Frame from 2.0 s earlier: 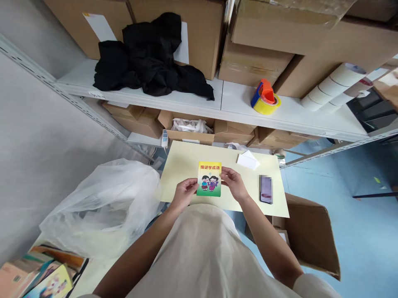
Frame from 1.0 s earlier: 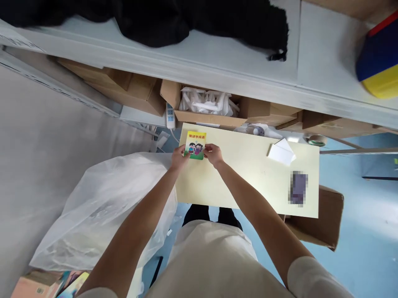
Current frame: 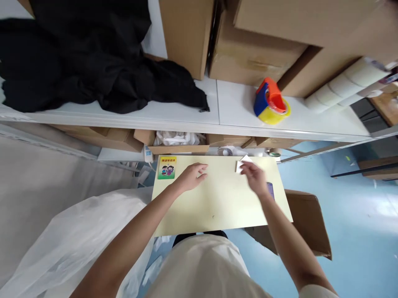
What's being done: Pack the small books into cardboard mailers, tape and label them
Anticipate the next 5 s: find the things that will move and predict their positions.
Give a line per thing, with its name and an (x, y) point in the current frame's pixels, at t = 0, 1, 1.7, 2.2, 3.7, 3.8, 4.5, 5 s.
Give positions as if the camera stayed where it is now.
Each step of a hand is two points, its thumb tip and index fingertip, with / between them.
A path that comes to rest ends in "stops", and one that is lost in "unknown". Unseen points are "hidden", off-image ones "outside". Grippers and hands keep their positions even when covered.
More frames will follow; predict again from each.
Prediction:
orange and blue tape dispenser: (271, 102) (287, 111) (244, 189) stops
thin white foam wrapping sheet: hidden hidden hidden hidden hidden hidden (101, 278) (90, 282)
left hand: (206, 176)/(209, 168) (297, 133)/(281, 113) (246, 201)/(239, 190) (245, 204)/(239, 191) outside outside outside/(76, 296) outside
right hand: (242, 167)/(241, 165) (301, 132)/(305, 117) (251, 200)/(254, 190) (250, 199)/(254, 189) (108, 291)/(101, 292) outside/(89, 296) (94, 286)/(94, 291) outside/(85, 294)

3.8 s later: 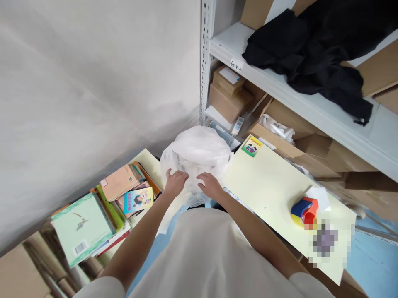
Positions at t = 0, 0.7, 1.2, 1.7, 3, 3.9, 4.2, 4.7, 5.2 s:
small yellow-green children's book: (251, 147) (251, 147) (251, 147) (251, 147) (251, 147) (251, 147) (251, 147) (257, 150) (273, 197)
thin white foam wrapping sheet: hidden (193, 177) (197, 174) (210, 174) (266, 194) (260, 187) stops
left hand: (185, 178)/(189, 179) (184, 178)/(185, 173) (178, 184)/(181, 176) (201, 167)/(200, 162) (248, 168)/(252, 165) (246, 191)/(247, 180) (247, 154)/(241, 148) (251, 153)/(252, 152) (263, 202)/(265, 196)
right hand: (199, 184)/(195, 179) (200, 176)/(198, 178) (220, 171)/(220, 173) (239, 157)/(234, 157) (289, 210)/(285, 206) (270, 201)/(270, 195) (261, 165)/(260, 162) (261, 157)/(260, 155) (276, 206)/(276, 206)

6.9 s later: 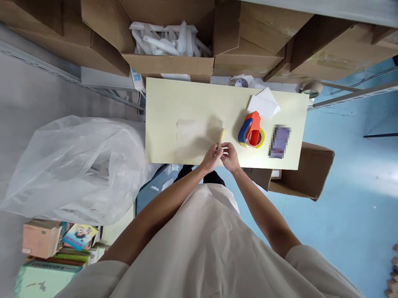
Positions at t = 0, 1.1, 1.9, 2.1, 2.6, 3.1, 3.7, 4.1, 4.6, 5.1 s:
small yellow-green children's book: (221, 141) (214, 142) (193, 141) (193, 141) (191, 140) (169, 117) (167, 108) (165, 101) stops
thin white foam wrapping sheet: (200, 141) (202, 140) (192, 139) (192, 138) (191, 137) (165, 112) (167, 105) (165, 97) stops
left hand: (221, 149)/(223, 145) (208, 146)/(206, 142) (184, 146)/(183, 143) (187, 151)/(181, 143) (192, 161)/(191, 148) (175, 137)/(175, 126) (157, 119)/(164, 113) (156, 120)/(161, 110) (166, 162)/(167, 152) (145, 235)/(141, 223)
right hand: (218, 151)/(221, 147) (217, 146)/(215, 143) (188, 149)/(190, 142) (196, 148)/(198, 143) (196, 152)/(200, 144) (174, 121)/(178, 115) (172, 121)/(175, 114) (169, 120)/(174, 112) (197, 149)/(195, 144) (151, 198)/(151, 195)

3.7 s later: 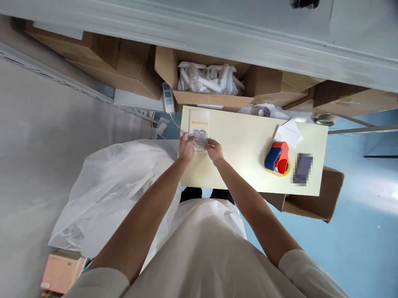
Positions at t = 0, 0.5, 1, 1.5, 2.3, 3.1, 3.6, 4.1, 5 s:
left hand: (191, 144)/(196, 138) (190, 145)/(195, 135) (204, 190)/(203, 179) (186, 270)/(180, 255) outside outside outside outside (222, 204)/(208, 185)
right hand: (205, 147)/(206, 139) (205, 147)/(207, 138) (232, 178)/(229, 171) (192, 228)/(190, 224) outside outside outside outside (314, 227)/(325, 210)

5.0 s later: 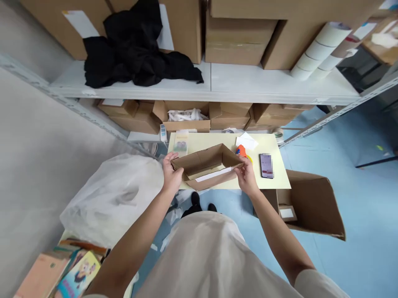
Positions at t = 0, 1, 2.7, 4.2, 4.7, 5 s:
orange and blue tape dispenser: (243, 154) (243, 154) (243, 154) (242, 156) (216, 157) (219, 157)
brown cardboard mailer box with white label: (208, 166) (208, 144) (209, 148) (210, 150) (197, 158) (188, 158)
left hand: (182, 167)/(172, 154) (194, 159)/(189, 145) (197, 159)/(195, 148) (203, 174)/(206, 159) (199, 177)/(203, 162) (203, 177)/(201, 161)
right hand: (237, 169)/(240, 157) (232, 159)/(232, 153) unknown

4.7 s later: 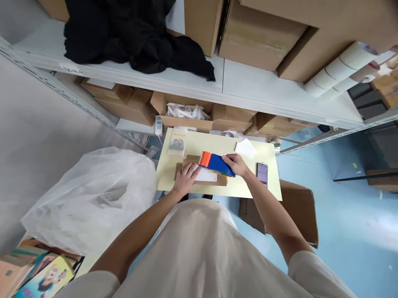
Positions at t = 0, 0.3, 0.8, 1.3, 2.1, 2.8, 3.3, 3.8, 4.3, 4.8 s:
orange and blue tape dispenser: (217, 165) (217, 165) (216, 167) (212, 172) (214, 171) (216, 167) (217, 167) (236, 167) (246, 167) (246, 167)
brown cardboard mailer box with white label: (203, 173) (194, 176) (191, 180) (191, 180) (191, 180) (205, 172) (209, 166) (239, 153) (238, 149) (255, 144)
left hand: (195, 183)/(202, 168) (200, 185)/(199, 167) (202, 164)/(201, 166) (178, 167)/(176, 171) unknown
right hand: (223, 157)/(230, 166) (223, 157)/(229, 165) (222, 160)/(229, 168) (218, 166)/(224, 171) (219, 165)/(223, 169) (220, 163)/(225, 168) (221, 162)/(228, 168) (233, 163)/(243, 170) (245, 165)/(252, 170) (243, 167)/(248, 172)

